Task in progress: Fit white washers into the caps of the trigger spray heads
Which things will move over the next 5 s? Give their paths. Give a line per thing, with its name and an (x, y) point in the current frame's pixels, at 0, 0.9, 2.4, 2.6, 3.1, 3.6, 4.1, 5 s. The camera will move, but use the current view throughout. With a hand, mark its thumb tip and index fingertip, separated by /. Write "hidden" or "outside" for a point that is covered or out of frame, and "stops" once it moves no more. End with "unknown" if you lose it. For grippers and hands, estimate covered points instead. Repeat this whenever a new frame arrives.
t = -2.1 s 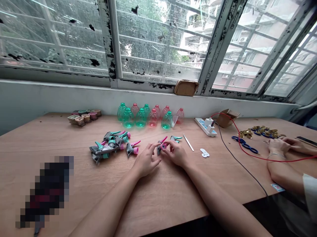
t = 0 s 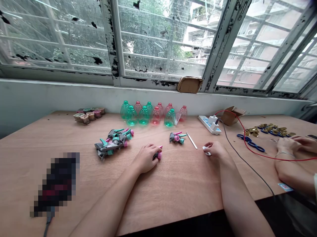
gray and pink spray head: (157, 155) (156, 150) (157, 152) (158, 152) (157, 153) (158, 152) (157, 150) (168, 137)
white washer: (205, 149) (172, 144) (159, 153) hidden hidden hidden hidden hidden
left hand: (156, 159)/(163, 155) (157, 154)/(162, 149) (159, 156)/(163, 151) (160, 157)/(164, 152) (159, 156)/(164, 152) (160, 156)/(164, 149) (158, 155)/(160, 140) (152, 152)/(156, 144)
right hand: (204, 151)/(204, 148) (173, 145)/(173, 144) (160, 153)/(159, 152) (160, 153)/(158, 152) (160, 153)/(158, 153) (160, 152)/(160, 152) (159, 153)/(156, 146) (200, 141)/(201, 142)

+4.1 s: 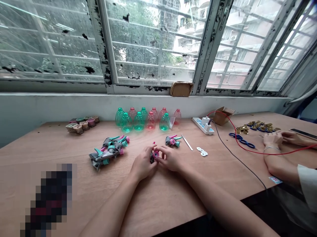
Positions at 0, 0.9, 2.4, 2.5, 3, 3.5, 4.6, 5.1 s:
gray and pink spray head: (154, 155) (164, 141) stops
white washer: hidden (198, 147) (153, 156) (154, 156) (155, 159) hidden hidden hidden
left hand: (156, 160)/(157, 145) (149, 157)/(153, 149) (155, 162)/(157, 157) stops
right hand: (156, 158)/(153, 151) (196, 142)/(197, 144) (153, 157)/(154, 155) stops

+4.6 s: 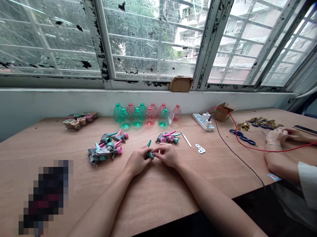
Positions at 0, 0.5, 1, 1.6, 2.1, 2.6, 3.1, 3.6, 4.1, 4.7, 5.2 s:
gray and teal spray head: (149, 153) (149, 153) (149, 153) (149, 153) (149, 152) (149, 150) (150, 149) (150, 139) (154, 137) stops
left hand: (150, 158)/(156, 152) (150, 158)/(155, 152) (151, 158)/(155, 152) (150, 157)/(154, 152) (150, 157)/(154, 151) (150, 154)/(152, 148) (148, 155)/(152, 143) (146, 150)/(146, 141) (146, 152)/(147, 144) (142, 147)/(142, 141) (131, 147)/(133, 145)
right hand: (153, 154)/(152, 153) (152, 154)/(152, 154) (152, 154)/(152, 155) (153, 154)/(151, 154) (152, 154)/(151, 153) (152, 152)/(150, 150) (152, 156)/(149, 147) (149, 143)/(149, 137) (154, 140)/(155, 137) (185, 138)/(189, 135) (192, 147)/(192, 145)

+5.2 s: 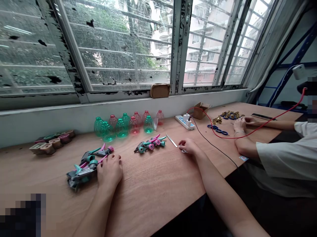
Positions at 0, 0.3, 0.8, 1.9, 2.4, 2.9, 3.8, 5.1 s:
gray and pink spray head: (100, 165) (100, 165) hidden (138, 164) stops
white washer: hidden hidden hidden (183, 147) (174, 142) (165, 148) (142, 163) (141, 163)
left hand: (118, 161)/(120, 158) (112, 163)/(117, 161) (117, 156)/(122, 151) (141, 167)/(143, 161) (143, 170)/(146, 163) (141, 166)/(143, 152) (142, 167)/(145, 157) (142, 167)/(146, 160)
right hand: (179, 148)/(179, 146) (180, 148)/(180, 145) (182, 147)/(180, 146) (179, 141)/(178, 140) (172, 142)/(174, 142) (142, 156)/(142, 153) (141, 162)/(141, 160) (139, 164)/(141, 163)

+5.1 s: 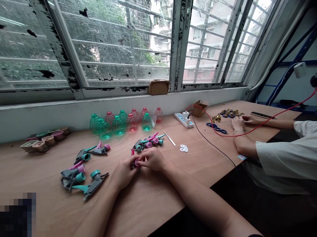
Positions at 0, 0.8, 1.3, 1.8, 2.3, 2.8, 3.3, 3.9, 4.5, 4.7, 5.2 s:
gray and pink spray head: (136, 163) (136, 161) (124, 151) (128, 152) stops
gray and teal spray head: (94, 185) (94, 185) (94, 185) (85, 189) (106, 183) (125, 177) (136, 176) (137, 165) stops
white washer: hidden hidden hidden hidden hidden hidden (185, 149) (138, 162) stops
left hand: (138, 166)/(143, 160) (137, 167)/(139, 152) (124, 158)/(123, 147) (117, 158)/(113, 157) (136, 165)/(136, 166) (134, 166)/(131, 163) (141, 183)/(145, 169) (141, 169)/(143, 161) stops
right hand: (136, 164)/(137, 163) (137, 168)/(133, 159) (123, 154)/(125, 149) (164, 140)/(165, 136) (179, 147)/(182, 146) (181, 148)/(182, 148) (174, 145)/(177, 146) (136, 164)/(138, 162) stops

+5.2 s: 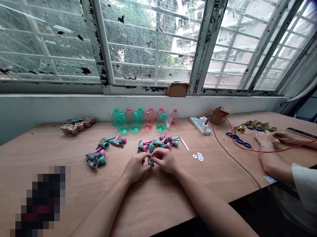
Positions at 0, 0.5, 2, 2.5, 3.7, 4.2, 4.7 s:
gray and teal spray head: (150, 161) (149, 161) (148, 162) (148, 162) (147, 161) (133, 147) (137, 146)
left hand: (152, 164)/(154, 157) (152, 165)/(153, 160) (151, 165)/(157, 159) (151, 165)/(156, 160) (150, 163)/(154, 155) (135, 149)/(135, 142) (126, 143)/(125, 136)
right hand: (150, 159)/(151, 159) (152, 161)/(150, 161) (152, 162)/(150, 162) (152, 162)/(150, 163) (150, 159)/(149, 160) (147, 164)/(149, 167) (148, 164)/(151, 168)

